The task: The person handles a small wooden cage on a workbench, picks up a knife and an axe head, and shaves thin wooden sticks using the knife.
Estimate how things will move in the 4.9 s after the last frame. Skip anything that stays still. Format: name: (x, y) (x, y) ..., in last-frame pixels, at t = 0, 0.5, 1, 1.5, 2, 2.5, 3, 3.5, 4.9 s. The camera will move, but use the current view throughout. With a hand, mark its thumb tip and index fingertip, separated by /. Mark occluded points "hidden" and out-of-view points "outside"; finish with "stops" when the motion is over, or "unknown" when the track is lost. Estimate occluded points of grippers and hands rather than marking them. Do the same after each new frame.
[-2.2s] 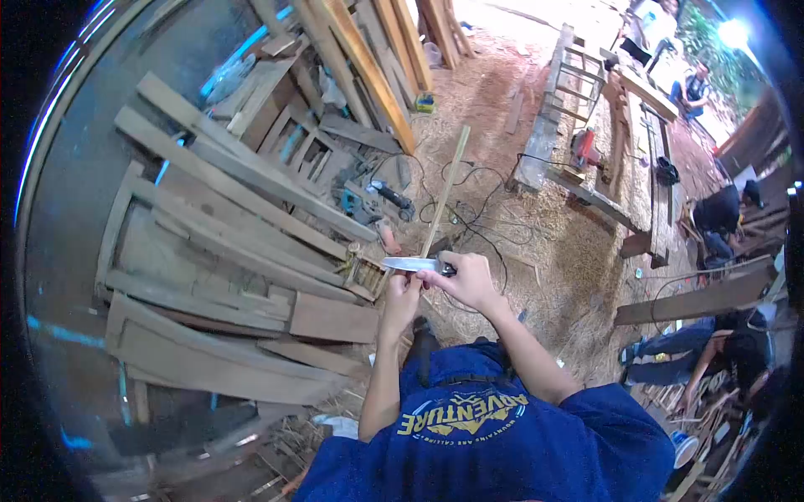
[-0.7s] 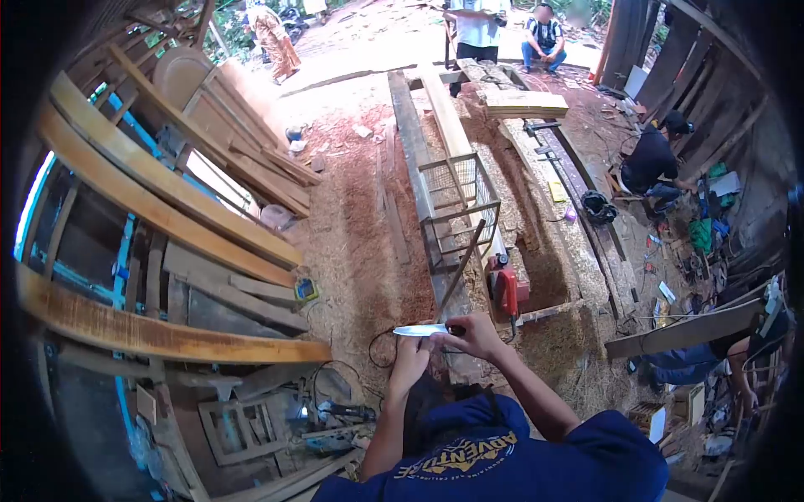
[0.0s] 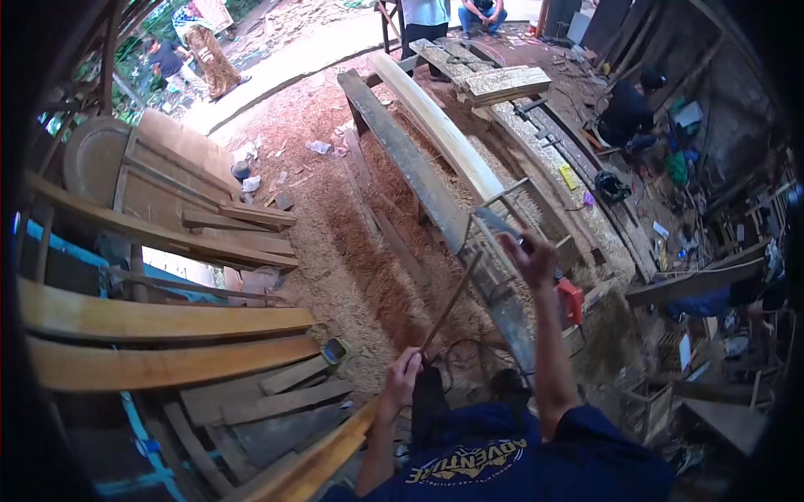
knife with dark handle: (505, 230) (363, 239) (422, 134) (504, 96) (465, 92) (438, 93) (436, 97) (509, 90) (494, 90)
thin wooden stick: (437, 326) (382, 205) (441, 125) (467, 102) (477, 99) (455, 95) (454, 97) (417, 101) (424, 111)
left hand: (418, 354)/(423, 351) (361, 253)/(371, 259) (414, 143)/(416, 150) (454, 106)/(453, 117) (460, 101)/(460, 110) (438, 101)/(437, 108) (434, 103)/(431, 112) (410, 102)/(416, 109) (416, 112)/(424, 116)
right hand: (504, 238)/(521, 248) (369, 246)/(388, 243) (424, 137)/(441, 140) (501, 95)/(510, 113) (464, 92)/(473, 111) (437, 94)/(446, 103) (435, 99)/(449, 106) (505, 90)/(516, 107) (491, 90)/(502, 107)

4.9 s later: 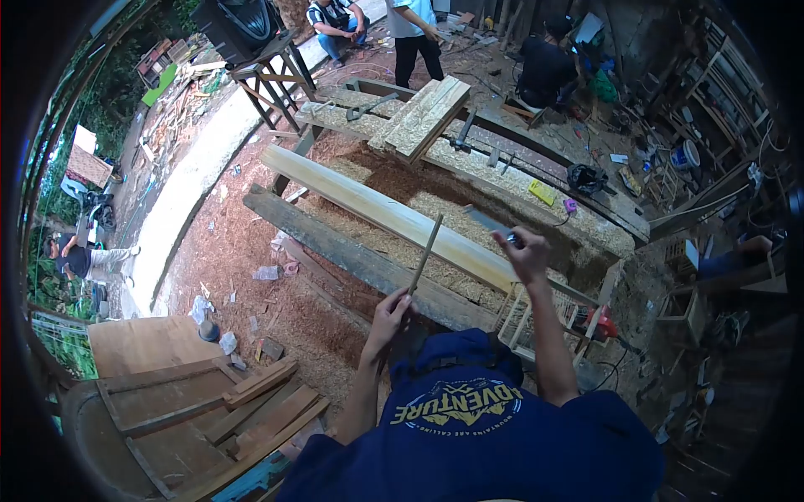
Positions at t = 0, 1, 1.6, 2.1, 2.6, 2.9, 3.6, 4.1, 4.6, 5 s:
knife with dark handle: (492, 226) (438, 287) (435, 281) (464, 255) (446, 273) (450, 273) (431, 272) (489, 244) (434, 276) (410, 287)
thin wooden stick: (412, 289) (440, 283) (442, 281) (426, 296) (432, 302) (421, 314) (399, 326) (365, 341) (383, 315) (373, 317)
left hand: (407, 300)/(414, 291) (434, 299)/(438, 304) (433, 295)/(440, 298) (424, 298)/(429, 292) (444, 282)/(448, 290) (442, 293)/(446, 298) (421, 307)/(423, 309) (383, 314)/(389, 317) (379, 290)/(390, 289) (384, 297)/(384, 285)
right hand: (494, 234)/(509, 243) (442, 294)/(458, 289) (444, 290)/(466, 287) (464, 265)/(484, 266) (452, 283)/(469, 280) (455, 282)/(482, 283) (435, 287)/(459, 282) (487, 253)/(502, 257) (440, 284)/(457, 291) (414, 295)/(423, 295)

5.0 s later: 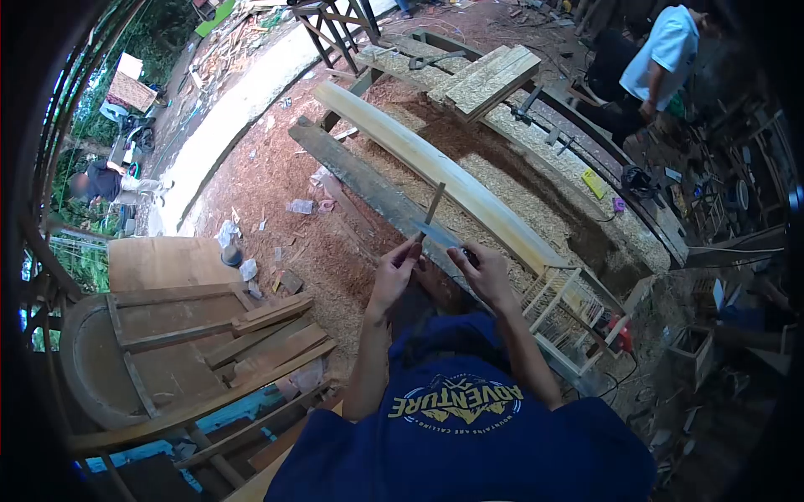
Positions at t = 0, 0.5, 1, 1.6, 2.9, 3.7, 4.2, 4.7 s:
knife with dark handle: (448, 242) (419, 233) (356, 209) (332, 221) (325, 249) (437, 248) (406, 258) (510, 233)
thin wooden stick: (402, 266) (379, 259) (350, 269) (344, 251) (349, 265) (335, 268) (412, 266) (425, 230)
left hand: (419, 248)/(421, 235) (362, 250)/(367, 236) (306, 246)/(314, 235) (297, 234)/(307, 228) (298, 258)/(308, 253) (304, 258)/(313, 249) (387, 258)/(396, 256) (450, 201)/(452, 210)
right hand: (451, 252)/(460, 254) (380, 233)/(387, 230) (312, 233)/(315, 228) (297, 233)/(305, 227) (307, 262)/(319, 257) (409, 258)/(425, 270) (392, 267)/(408, 268) (508, 241)/(515, 240)

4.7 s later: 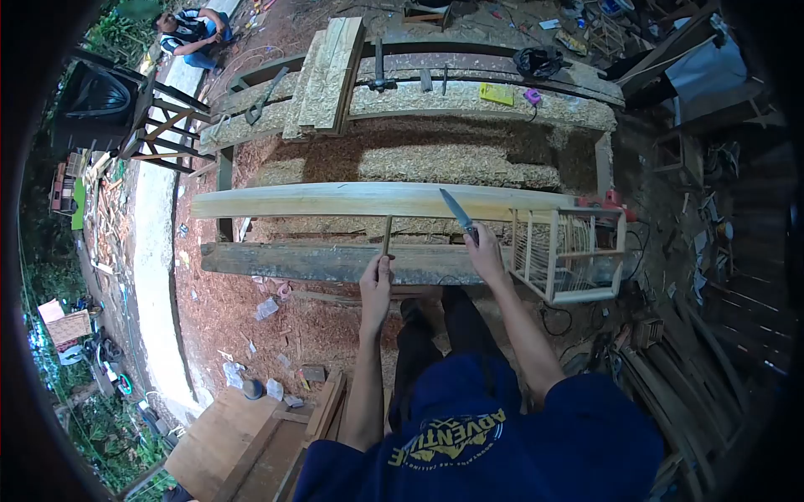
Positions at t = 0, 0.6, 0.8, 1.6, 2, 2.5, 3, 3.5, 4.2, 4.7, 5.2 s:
knife with dark handle: (460, 216) (456, 197) (458, 199) (458, 199) (458, 199) (458, 199) hidden hidden hidden hidden hidden
thin wooden stick: (382, 270) (410, 255) (414, 260) (427, 223) (425, 240) (428, 240) (428, 240) (428, 240) hidden hidden hidden
left hand: (385, 258)/(394, 260) (413, 210)/(421, 214) (398, 209)/(407, 209) (369, 280)/(368, 274) (364, 300)/(368, 296) (484, 396)/(482, 390) (572, 386)/(570, 387) (643, 381)/(640, 380) (696, 314)/(696, 315) (721, 283)/(720, 283) (732, 264)/(732, 263)
right hand: (466, 234)/(472, 226) (462, 205)/(465, 197) (441, 235)/(442, 229) (422, 233)/(423, 218) (419, 300)/(421, 284) (524, 420)/(526, 423) (580, 415)/(582, 418) (641, 402)/(642, 404) (687, 358)/(687, 360) (721, 316)/(722, 317) (729, 299)/(729, 302)

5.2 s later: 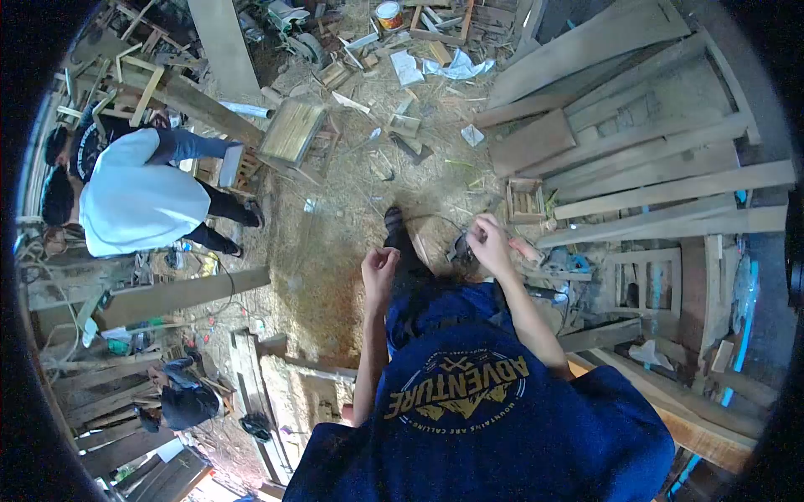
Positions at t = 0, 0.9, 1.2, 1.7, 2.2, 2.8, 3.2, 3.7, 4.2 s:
small axe with wooden handle: (410, 149) (410, 149) (410, 149) (410, 149) (402, 145) (406, 145) (378, 101) (387, 50) (370, 169)
left hand: (395, 250)/(393, 254) (364, 103)/(362, 110) (384, 86)/(382, 90) (378, 104)/(378, 107) (385, 142)/(386, 143) (390, 141)/(392, 142) (369, 105)/(378, 106) (374, 47)/(374, 55) (361, 155)/(350, 174)
right hand: (471, 235)/(477, 233) (426, 98)/(430, 96) (422, 57)/(423, 54) (406, 87)/(408, 88) (397, 144)/(399, 136) (396, 143)/(399, 138) (371, 89)/(363, 78) (408, 31)/(388, 27) (344, 152)/(326, 157)

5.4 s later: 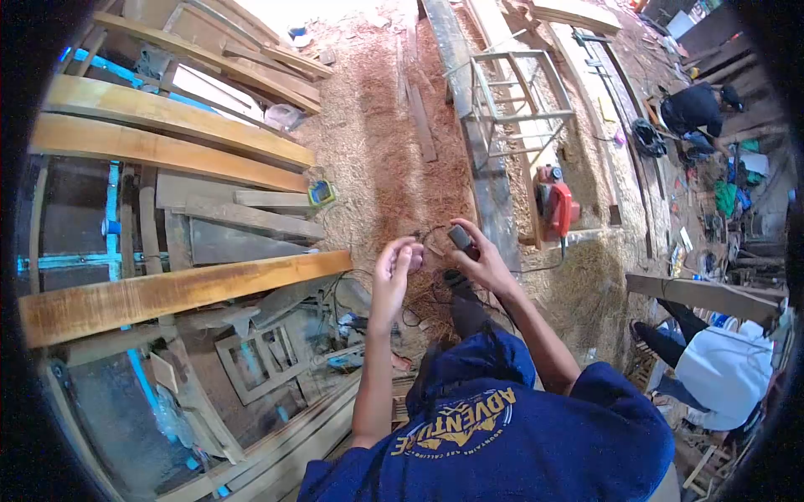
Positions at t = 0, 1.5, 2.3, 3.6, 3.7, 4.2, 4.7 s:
thin wooden stick: hidden (483, 51) (483, 51) (494, 49) (492, 51) (475, 39) outside
small axe with wooden handle: (461, 243) outside outside (510, 8) (514, 13) (506, 9) outside
left hand: (406, 247)/(415, 241) outside outside (503, 34)/(502, 35) (512, 39)/(509, 38) (492, 27)/(491, 28) outside
right hand: (453, 252)/(455, 222) outside outside (503, 11)/(511, 23) (506, 17)/(515, 28) (501, 11)/(509, 23) outside

